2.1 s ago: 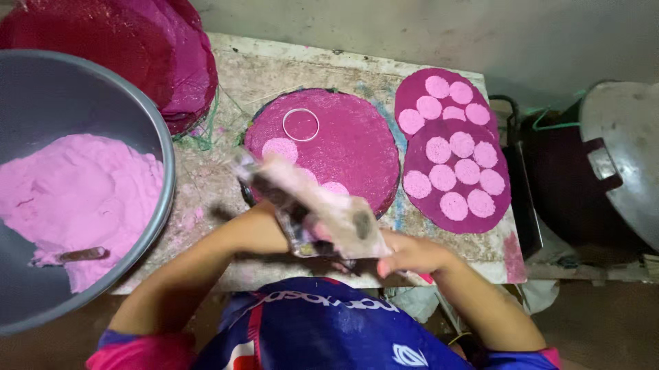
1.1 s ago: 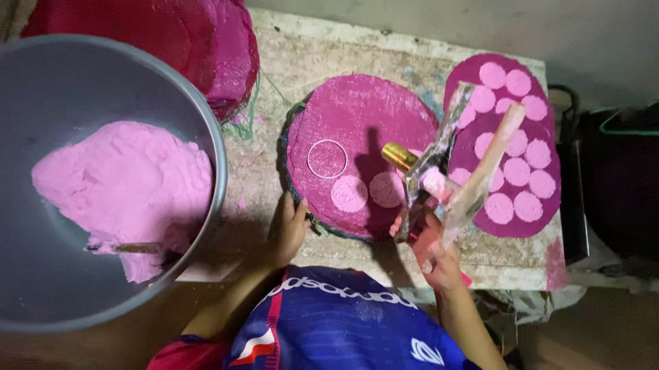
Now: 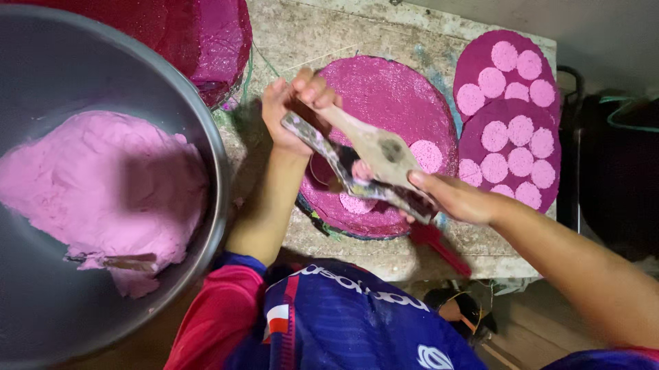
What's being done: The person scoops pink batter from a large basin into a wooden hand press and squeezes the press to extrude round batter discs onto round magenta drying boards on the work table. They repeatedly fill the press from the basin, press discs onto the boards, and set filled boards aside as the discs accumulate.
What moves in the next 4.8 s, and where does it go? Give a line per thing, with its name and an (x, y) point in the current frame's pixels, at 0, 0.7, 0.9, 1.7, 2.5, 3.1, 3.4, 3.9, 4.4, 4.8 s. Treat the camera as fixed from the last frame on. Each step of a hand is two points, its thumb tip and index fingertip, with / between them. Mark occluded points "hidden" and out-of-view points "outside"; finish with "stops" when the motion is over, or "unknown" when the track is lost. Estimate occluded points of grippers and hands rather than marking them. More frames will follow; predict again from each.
wooden hand press with brass nozzle: (371, 164) (353, 139) (339, 136) (348, 129) (450, 143) (462, 152) (436, 142) (339, 101) (344, 97) (334, 104)
thin white ring mold: (327, 170) (327, 170) (327, 170) (327, 170) (329, 162) (329, 143) (332, 124) stops
left hand: (278, 80)/(297, 91) (278, 62)/(291, 76) (258, 53)/(275, 71) (264, 54)/(288, 68) (327, 189)/(348, 168) (331, 169)/(315, 109) (345, 136)/(328, 83) (245, 39)/(276, 58) (267, 34)/(287, 56) (258, 44)/(279, 64)
right hand: (416, 177)/(402, 208) (385, 165)/(391, 170) (372, 164)/(369, 165) (379, 156)/(378, 149) (471, 193)/(421, 174) (475, 198)/(432, 178) (454, 184)/(414, 178) (374, 121)/(383, 145) (374, 116)/(390, 121) (364, 121)/(374, 137)

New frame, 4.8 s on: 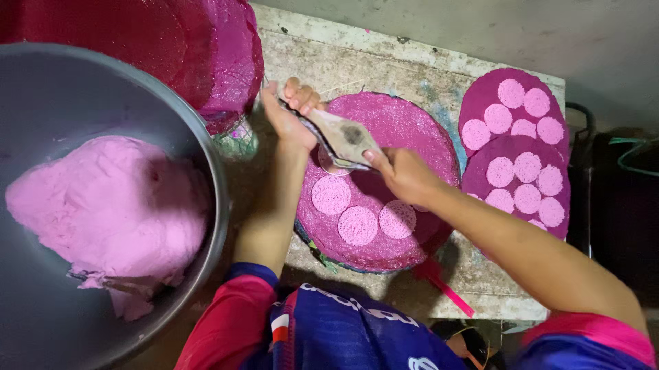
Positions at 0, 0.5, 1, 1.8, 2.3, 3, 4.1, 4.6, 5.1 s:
wooden hand press with brass nozzle: (340, 134) (346, 121) (393, 110) (459, 229) (353, 346) (106, 237) (13, 229) (52, 207) (114, 221)
thin white ring mold: (337, 157) (337, 157) (336, 151) (377, 177) stops
wooden-handled batter knife: (118, 281) (118, 281) (118, 281) (118, 281) (118, 281) (118, 281) (211, 253) (182, 259) (78, 267)
left hand: (270, 76)/(288, 95) (273, 65)/(291, 82) (347, 166)/(318, 117) (404, 236)/(433, 174) (336, 329)/(337, 320) (127, 262)/(146, 256) (54, 230)/(9, 199) (77, 213)/(27, 171) (140, 227)/(135, 189)
right hand: (368, 152)/(379, 166) (370, 137)/(384, 145) (419, 161)/(400, 153) (456, 282)/(449, 260) outside/(409, 326) (192, 196)/(142, 182) (263, 254)/(250, 241) (266, 251)/(250, 230) (156, 261)/(138, 239)

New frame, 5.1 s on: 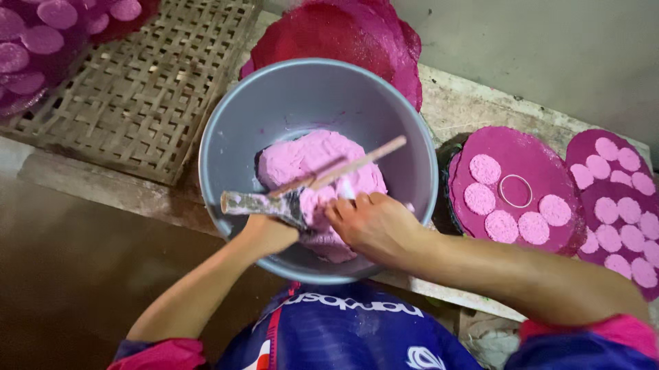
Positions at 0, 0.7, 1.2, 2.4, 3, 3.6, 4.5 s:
wooden hand press with brass nozzle: (293, 197) (253, 163) (284, 188) (246, 155) (249, 134) (385, 210) (515, 240)
wooden-handled batter knife: (321, 209) (335, 180) (328, 201) (292, 153) (297, 176) (293, 224) (293, 224)
left hand: (312, 205)/(315, 175) (274, 180)/(270, 159) (295, 197)/(303, 172) (273, 162)/(259, 144) (269, 138)/(253, 100) (355, 255)/(368, 233) (502, 257)/(497, 241)
right hand: (348, 225)/(337, 205) (414, 207)/(387, 183) (369, 218)/(346, 201) (338, 191)/(321, 155) (327, 203)/(320, 179) (469, 177)/(399, 138) (591, 325)/(499, 272)

